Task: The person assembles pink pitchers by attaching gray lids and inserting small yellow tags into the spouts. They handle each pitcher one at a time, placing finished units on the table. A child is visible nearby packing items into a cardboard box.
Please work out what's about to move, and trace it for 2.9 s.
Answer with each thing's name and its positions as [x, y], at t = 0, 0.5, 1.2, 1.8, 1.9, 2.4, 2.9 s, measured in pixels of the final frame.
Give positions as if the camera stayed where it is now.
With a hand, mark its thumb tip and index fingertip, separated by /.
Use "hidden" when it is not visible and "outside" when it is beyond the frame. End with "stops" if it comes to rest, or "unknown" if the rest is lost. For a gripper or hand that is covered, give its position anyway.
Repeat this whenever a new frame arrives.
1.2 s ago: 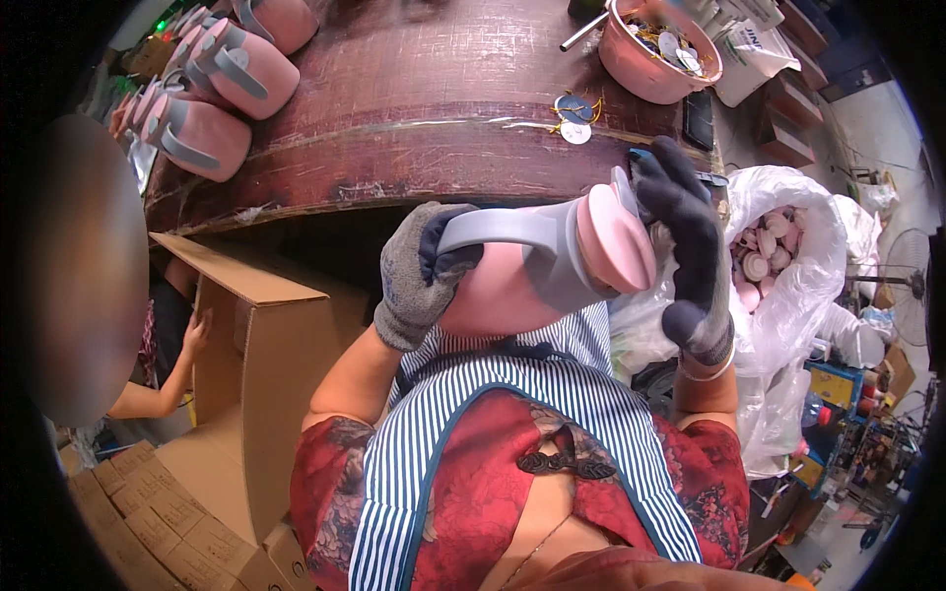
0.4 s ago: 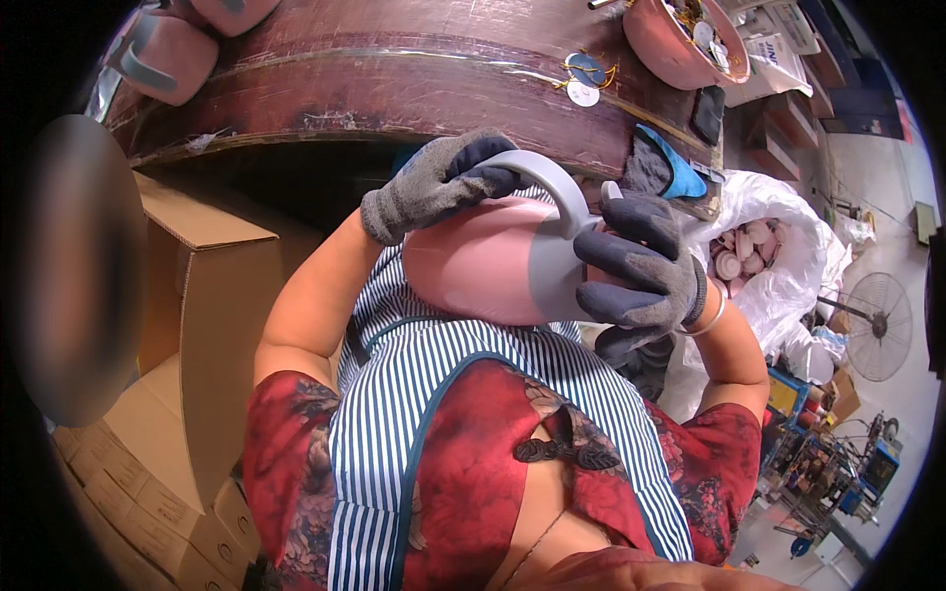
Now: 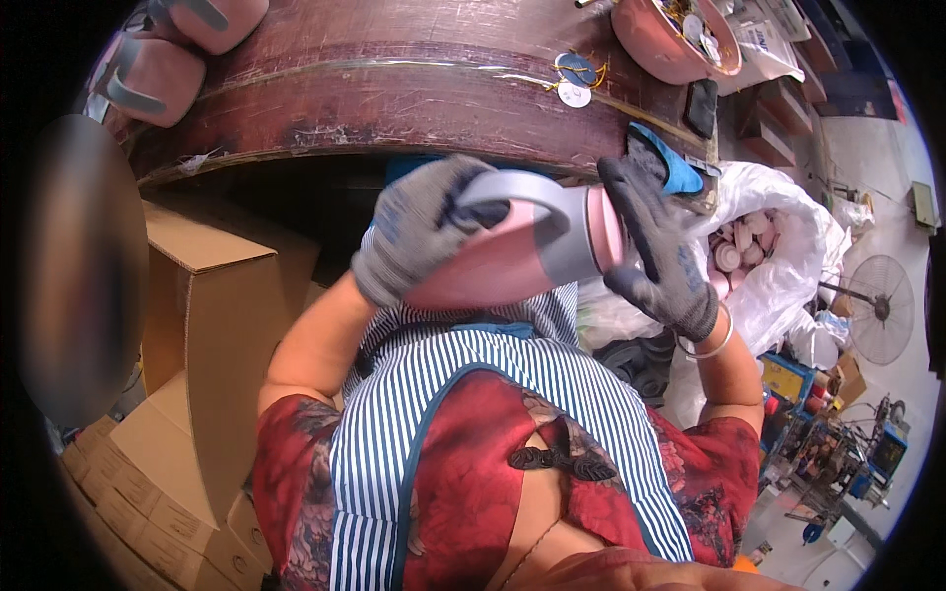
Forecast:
pink pitcher with gray handle: [506, 248] [501, 247] [474, 209] [481, 201] [481, 202] [477, 198] [490, 208]
pink lid with gray lever: [609, 228] [614, 236] [478, 103] [483, 105] [484, 107] [485, 105] [504, 108]
round white tag with yellow string: [573, 93] [573, 93] [567, 125] [574, 154] [581, 164] [612, 127] [535, 153]
left hand: [497, 211]/[486, 172] [480, 199]/[481, 191] [421, 203]/[438, 192] [438, 194]/[446, 160] [439, 196]/[447, 161] [477, 191]/[460, 152] [489, 192]/[480, 156]
right hand: [595, 278]/[610, 172] [618, 292]/[615, 187] [552, 191]/[567, 145] [587, 177]/[580, 140] [587, 179]/[583, 150] [611, 126]/[608, 103] [533, 165]/[542, 138]

